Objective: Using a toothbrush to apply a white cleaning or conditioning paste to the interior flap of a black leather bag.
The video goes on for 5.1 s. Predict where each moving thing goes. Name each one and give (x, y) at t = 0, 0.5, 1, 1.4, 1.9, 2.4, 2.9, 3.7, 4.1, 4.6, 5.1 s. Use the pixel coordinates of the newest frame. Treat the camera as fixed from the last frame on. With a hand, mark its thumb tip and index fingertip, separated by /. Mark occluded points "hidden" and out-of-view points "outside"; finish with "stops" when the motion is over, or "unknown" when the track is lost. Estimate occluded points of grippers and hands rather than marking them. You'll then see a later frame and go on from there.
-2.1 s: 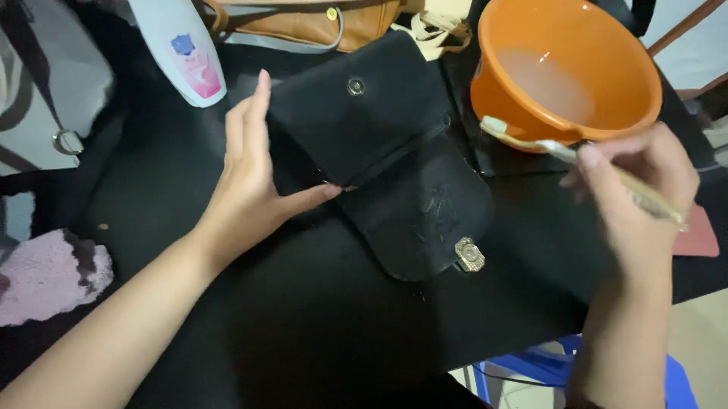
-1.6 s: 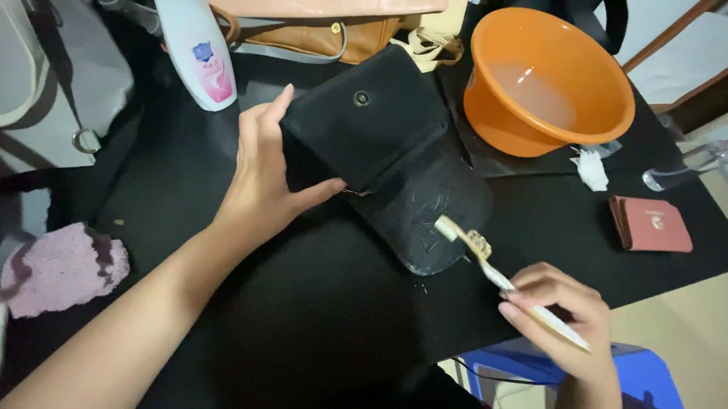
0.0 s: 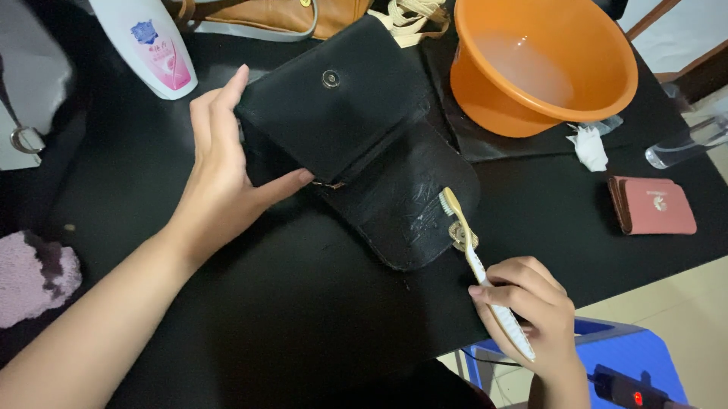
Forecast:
white and yellow toothbrush: (483, 277) (480, 278) (477, 281) (475, 283) (485, 277) (498, 256) (497, 253) (480, 266) (492, 254) (481, 261) (467, 268)
right hand: (471, 292)/(474, 298) (469, 295)/(471, 296) (469, 299)/(468, 298) (468, 301)/(465, 299) (479, 295)/(478, 295) (507, 277)/(508, 251) (507, 265)/(498, 255) (498, 287)/(486, 280) (501, 268)/(492, 257) (489, 280)/(478, 267) (475, 287)/(463, 275)

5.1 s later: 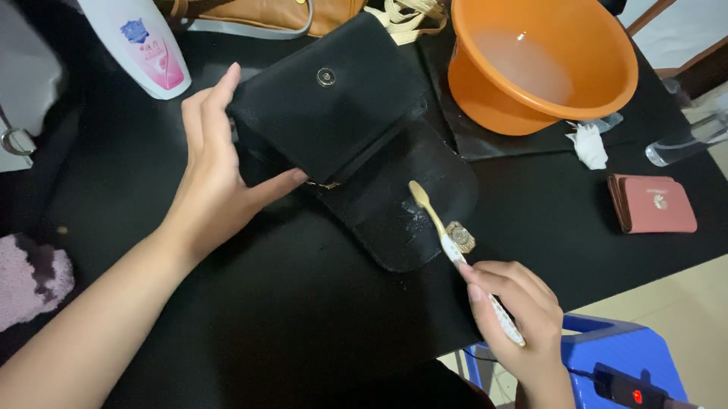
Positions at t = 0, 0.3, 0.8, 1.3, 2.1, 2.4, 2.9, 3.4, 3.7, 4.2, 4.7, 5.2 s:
white and yellow toothbrush: (463, 266) (498, 240) (479, 251) (461, 266) (466, 254) (484, 241) (473, 254) (480, 252) (471, 256) (466, 254) (471, 254) (472, 258)
right hand: (472, 285)/(459, 273) (508, 260)/(504, 243) (485, 262)/(485, 271) (472, 280)/(469, 278) (476, 272)/(473, 270) (497, 259)/(494, 256) (489, 274)/(486, 264) (495, 267)/(492, 265) (487, 273)/(483, 267) (479, 271)/(477, 273) (483, 270)/(480, 268) (487, 273)/(484, 271)

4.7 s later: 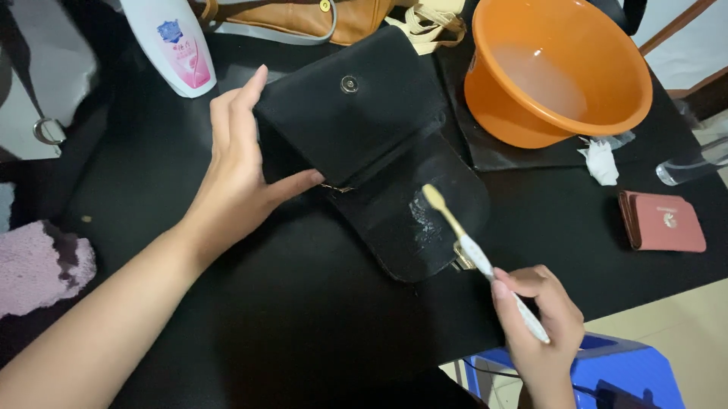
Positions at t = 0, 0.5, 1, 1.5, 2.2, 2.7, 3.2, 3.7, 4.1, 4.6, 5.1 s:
white and yellow toothbrush: (483, 265) (484, 269) (492, 265) (492, 269) (498, 280) (497, 285) (472, 279) (489, 270) (477, 288) (489, 286) (509, 274)
right hand: (495, 281)/(492, 279) (499, 284)/(496, 282) (507, 282)/(504, 280) (508, 284)/(503, 284) (516, 300)/(514, 295) (513, 302)/(513, 301) (484, 295)/(482, 294) (504, 288)/(501, 293) (497, 307)/(493, 309) (512, 309)/(507, 299) (528, 295)/(526, 292)

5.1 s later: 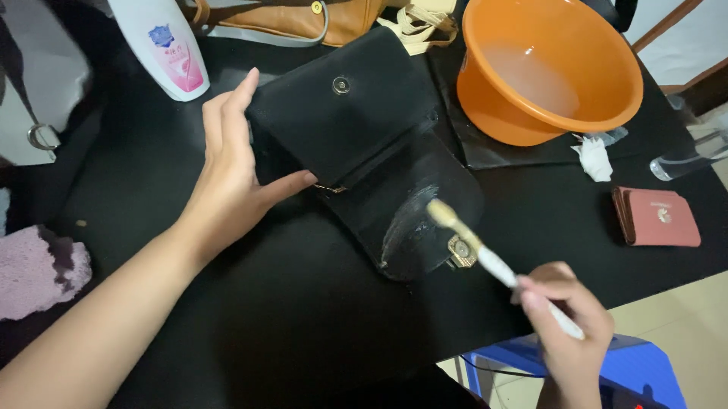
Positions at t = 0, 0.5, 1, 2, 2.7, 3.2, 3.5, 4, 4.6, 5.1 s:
white and yellow toothbrush: (504, 272) (521, 259) (528, 257) (483, 280) (518, 252) (506, 268) (480, 259) (491, 270) (503, 317) (521, 309)
right hand: (523, 293)/(521, 289) (532, 279)/(535, 277) (540, 275)/(539, 270) (501, 300)/(498, 295) (542, 271)/(537, 276) (534, 286)/(529, 291) (495, 281)/(490, 272) (509, 293)/(504, 288) (531, 327)/(521, 321) (551, 322)/(542, 321)

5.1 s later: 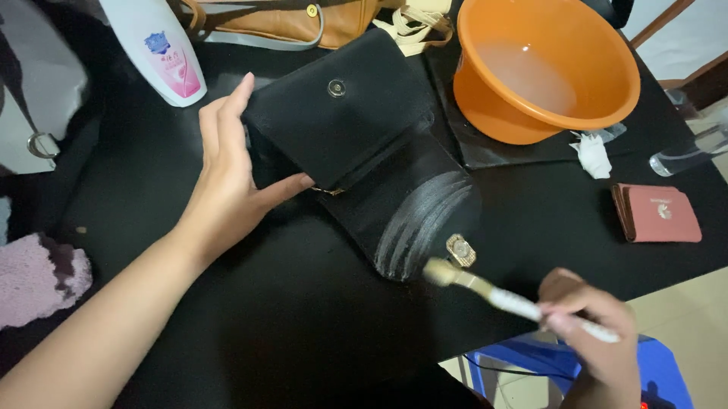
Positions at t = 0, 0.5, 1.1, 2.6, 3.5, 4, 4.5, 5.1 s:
white and yellow toothbrush: (520, 306) (548, 282) (541, 260) (560, 299) (561, 259) (556, 277) (541, 285) (537, 254)
right hand: (550, 318)/(541, 318) (576, 299)/(569, 297) (557, 275)/(554, 275) (594, 310)/(587, 312) (583, 275)/(580, 270) (581, 287)/(573, 287) (562, 297)/(553, 287) (550, 273)/(545, 265)

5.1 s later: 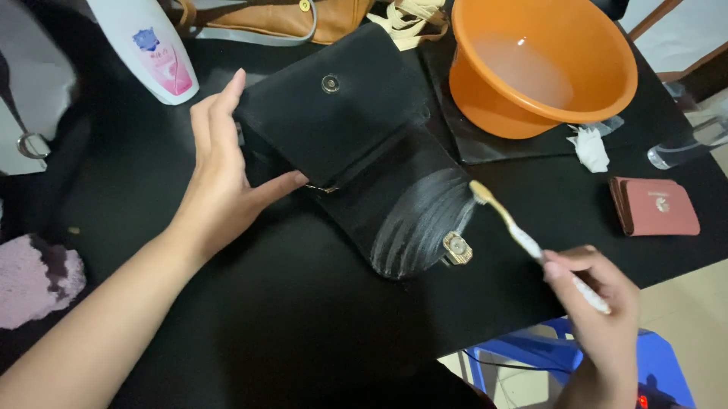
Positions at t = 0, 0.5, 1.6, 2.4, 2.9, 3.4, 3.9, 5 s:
white and yellow toothbrush: (535, 249) (550, 258) (544, 250) (550, 247) (522, 271) (532, 263) (545, 259) (527, 250)
right hand: (548, 267)/(542, 260) (574, 273)/(571, 272) (557, 266)/(555, 259) (567, 261)/(562, 259) (532, 291)/(538, 285) (542, 281)/(546, 275) (565, 276)/(564, 272) (538, 267)/(542, 268)

